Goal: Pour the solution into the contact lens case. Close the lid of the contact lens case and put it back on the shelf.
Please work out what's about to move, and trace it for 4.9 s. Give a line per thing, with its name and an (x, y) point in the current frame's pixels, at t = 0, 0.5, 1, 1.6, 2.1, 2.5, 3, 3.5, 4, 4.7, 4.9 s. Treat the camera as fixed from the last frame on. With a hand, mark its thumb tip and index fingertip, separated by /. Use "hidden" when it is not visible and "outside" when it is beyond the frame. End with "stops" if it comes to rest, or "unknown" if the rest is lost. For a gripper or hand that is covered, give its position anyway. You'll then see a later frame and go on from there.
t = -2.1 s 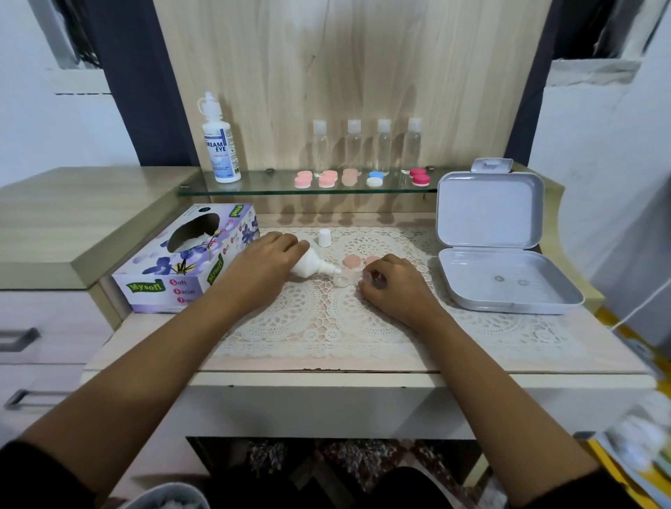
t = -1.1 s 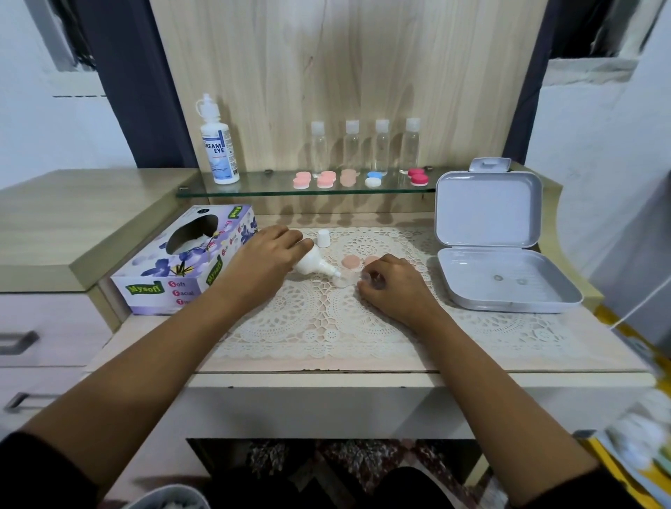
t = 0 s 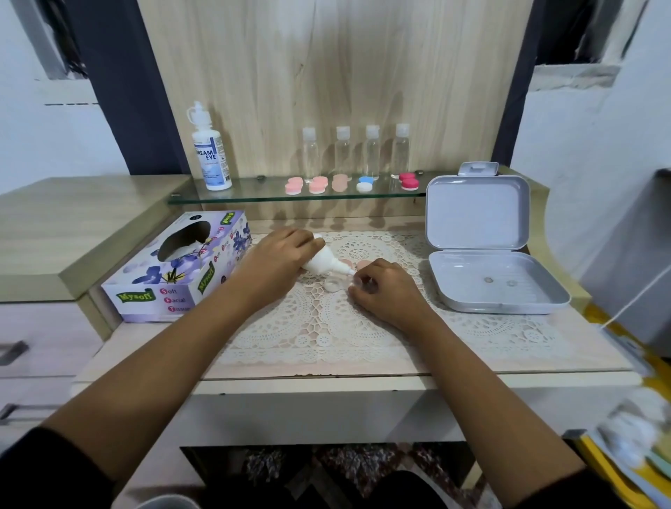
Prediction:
small white solution bottle: (322, 261) (324, 263) (323, 263) (322, 262) (308, 250) (280, 239) (284, 237) (280, 242) stops
peach lens case lid: (344, 265) (344, 265) (344, 265) (344, 265) (344, 265) (344, 265) (344, 265) (345, 265) (341, 262) (332, 280) (332, 280)
left hand: (294, 275)/(312, 243) (295, 271)/(315, 244) (295, 271)/(315, 244) (296, 274)/(314, 246) (312, 263)/(306, 228) (297, 246)/(275, 232) (302, 239)/(283, 213) (351, 260)/(339, 245) (344, 265)/(340, 257) (337, 282)/(336, 273) (335, 286)/(335, 273)

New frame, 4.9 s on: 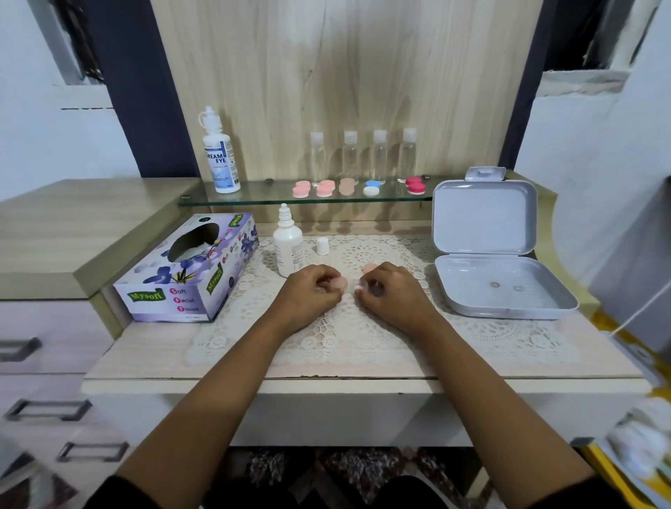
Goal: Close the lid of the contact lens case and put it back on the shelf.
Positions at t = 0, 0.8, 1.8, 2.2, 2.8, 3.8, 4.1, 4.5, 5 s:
peach lens case lid: (368, 268) (368, 268) (368, 268) (368, 268) (368, 268) (370, 269) (369, 271) (366, 275) (358, 284)
right hand: (356, 290)/(359, 283) (356, 290)/(360, 285) (358, 289)/(360, 284) (357, 288)/(360, 284) (357, 288)/(358, 283) (373, 263)/(375, 251) (369, 267)/(364, 264) (362, 273)/(359, 265) (356, 286)/(351, 278)

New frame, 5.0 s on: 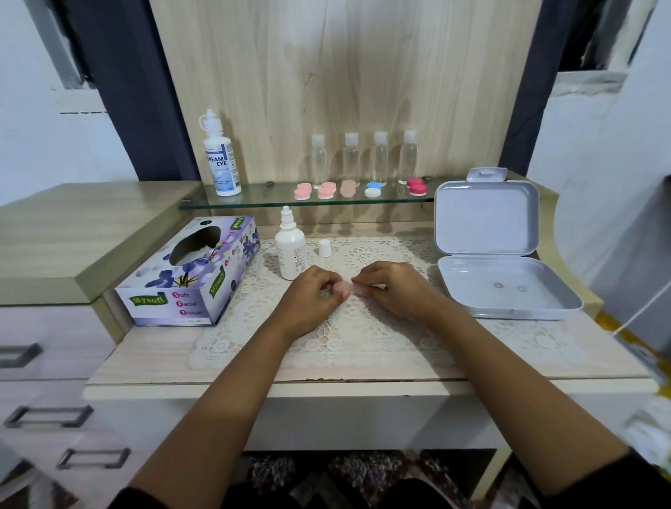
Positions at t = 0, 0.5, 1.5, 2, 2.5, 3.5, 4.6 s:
right hand: (359, 288)/(354, 280) (351, 288)/(360, 278) (357, 286)/(363, 279) (354, 290)/(356, 274) (354, 291)/(358, 277) (357, 288)/(360, 282) (379, 271)/(374, 263)

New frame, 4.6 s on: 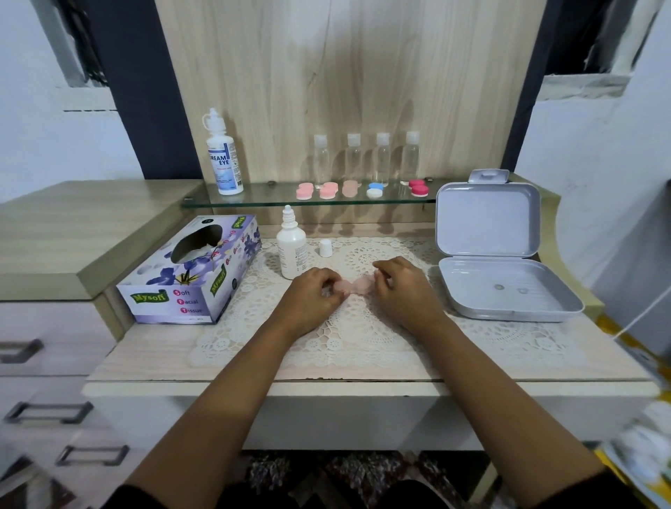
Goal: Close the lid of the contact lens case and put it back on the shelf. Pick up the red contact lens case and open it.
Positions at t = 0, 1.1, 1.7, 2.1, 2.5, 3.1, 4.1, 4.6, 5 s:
clear contact lens case base: (352, 289) (386, 192) (396, 191) (397, 191) hidden hidden (398, 191) stops
peach lens case lid: (342, 285) (379, 191) hidden hidden hidden hidden (399, 190) stops
peach lens case lid: (362, 283) (394, 186) (398, 186) (398, 186) hidden hidden (396, 183) stops
white base of red lens case: (418, 195) (418, 195) (418, 195) (418, 195) (418, 195) (421, 193) (365, 271) (356, 291) (355, 292)
red lens case lid: (419, 190) (419, 190) (419, 190) (419, 190) (419, 190) (420, 188) (355, 267) (344, 285) (343, 286)
red lens case lid: (416, 184) (416, 184) (416, 184) (416, 184) (416, 184) (419, 182) (373, 261) (366, 283) (366, 284)
left hand: (347, 288)/(342, 278) (390, 189)/(375, 190) (409, 185)/(380, 182) (399, 191)/(386, 189) (407, 185)/(395, 172) (426, 186)/(406, 187) (360, 274)/(363, 265) (348, 295)/(351, 278) (349, 290)/(348, 279)
right hand: (379, 271)/(374, 263) (385, 281)/(384, 286) (391, 279)/(383, 281) (388, 283)/(385, 283) (391, 280)/(383, 283) (388, 286)/(384, 287) (388, 283)/(384, 291) (366, 280)/(360, 266) (361, 283)/(358, 277)

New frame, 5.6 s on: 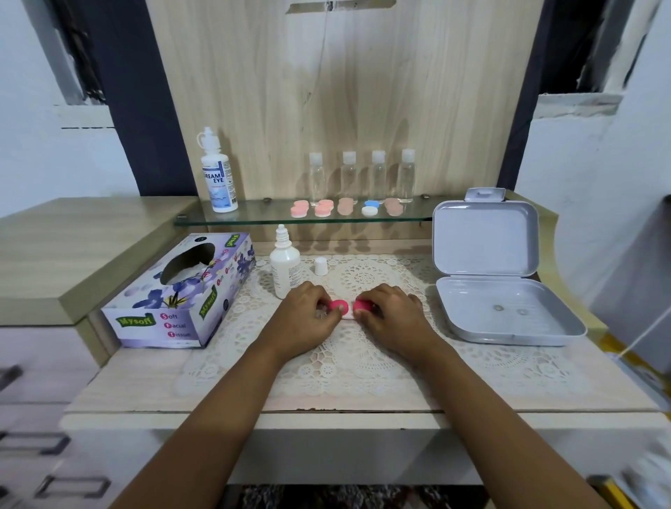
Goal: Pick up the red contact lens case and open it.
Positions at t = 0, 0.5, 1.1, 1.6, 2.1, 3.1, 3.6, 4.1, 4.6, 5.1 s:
red lens case lid: (339, 306) (339, 306) (338, 307) (334, 293) (346, 286) stops
left hand: (342, 307)/(330, 309) (343, 310)/(344, 299) (336, 316)/(347, 291) (343, 293)/(337, 289) (347, 291)/(348, 281) (348, 312)/(344, 294) stops
right hand: (355, 304)/(352, 296) (355, 305)/(353, 296) (354, 304)/(353, 296) (354, 304)/(352, 298) (355, 304)/(353, 297) (349, 308)/(352, 296) (358, 309)/(347, 292) (352, 309)/(353, 286) (346, 310)/(353, 282) (353, 306)/(348, 281)

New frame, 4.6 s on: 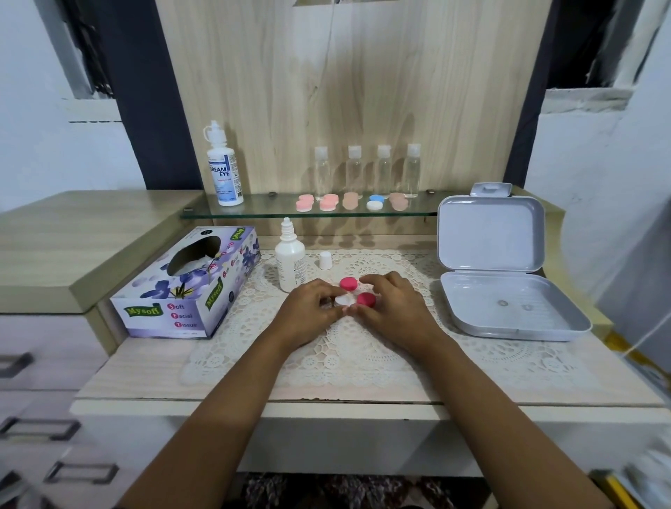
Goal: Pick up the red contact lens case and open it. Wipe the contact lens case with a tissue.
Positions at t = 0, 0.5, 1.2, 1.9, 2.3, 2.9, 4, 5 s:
white base of red lens case: (353, 301) (354, 302) (355, 302) (355, 301) (355, 300) (382, 274) (478, 285) (361, 302)
red lens case lid: (366, 299) (366, 299) (379, 283) stops
right hand: (350, 303)/(357, 276) (358, 299)/(352, 275) (377, 281)/(377, 280) (370, 282)/(370, 278) (355, 303)/(362, 289) (380, 278)/(391, 268) (506, 287)/(463, 275) (375, 300)/(371, 285)

